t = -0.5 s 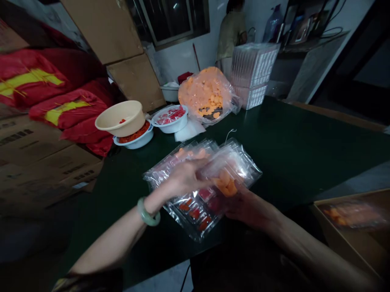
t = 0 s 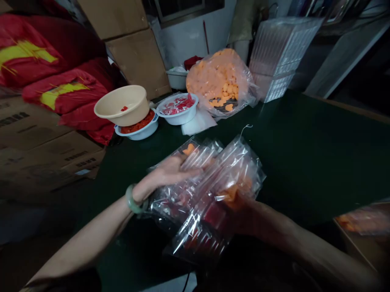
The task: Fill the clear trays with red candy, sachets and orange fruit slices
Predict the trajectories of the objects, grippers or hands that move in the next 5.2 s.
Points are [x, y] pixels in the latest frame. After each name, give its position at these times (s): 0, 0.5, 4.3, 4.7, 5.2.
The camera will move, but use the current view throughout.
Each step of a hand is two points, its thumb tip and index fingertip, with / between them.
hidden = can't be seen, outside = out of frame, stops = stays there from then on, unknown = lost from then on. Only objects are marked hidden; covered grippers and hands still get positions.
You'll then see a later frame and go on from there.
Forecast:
bunch of bagged snack trays: [210, 190] [199, 189] hidden hidden hidden

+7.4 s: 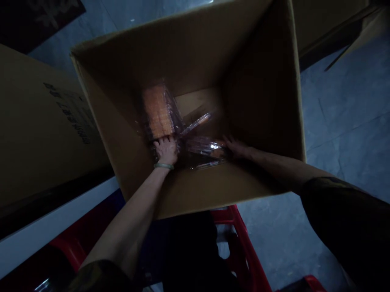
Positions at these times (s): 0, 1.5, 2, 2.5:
bunch of bagged snack trays: [200, 146] [215, 135] [214, 134] [214, 132]
right hand: [231, 159]/[223, 137] [222, 139]/[216, 139] [224, 133]/[221, 135] [225, 120]/[216, 123]

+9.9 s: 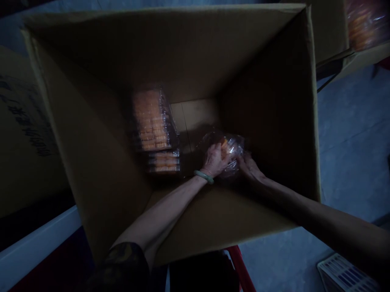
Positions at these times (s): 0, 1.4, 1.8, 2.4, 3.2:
bunch of bagged snack trays: [228, 154] hidden [176, 194] stops

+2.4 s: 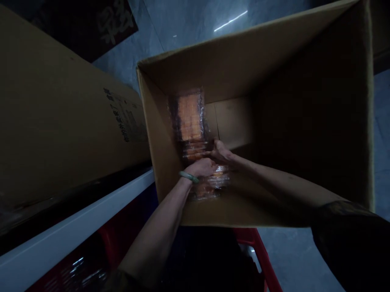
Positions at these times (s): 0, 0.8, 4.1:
right hand: [204, 148]/[207, 143] [199, 150]/[194, 143] unknown

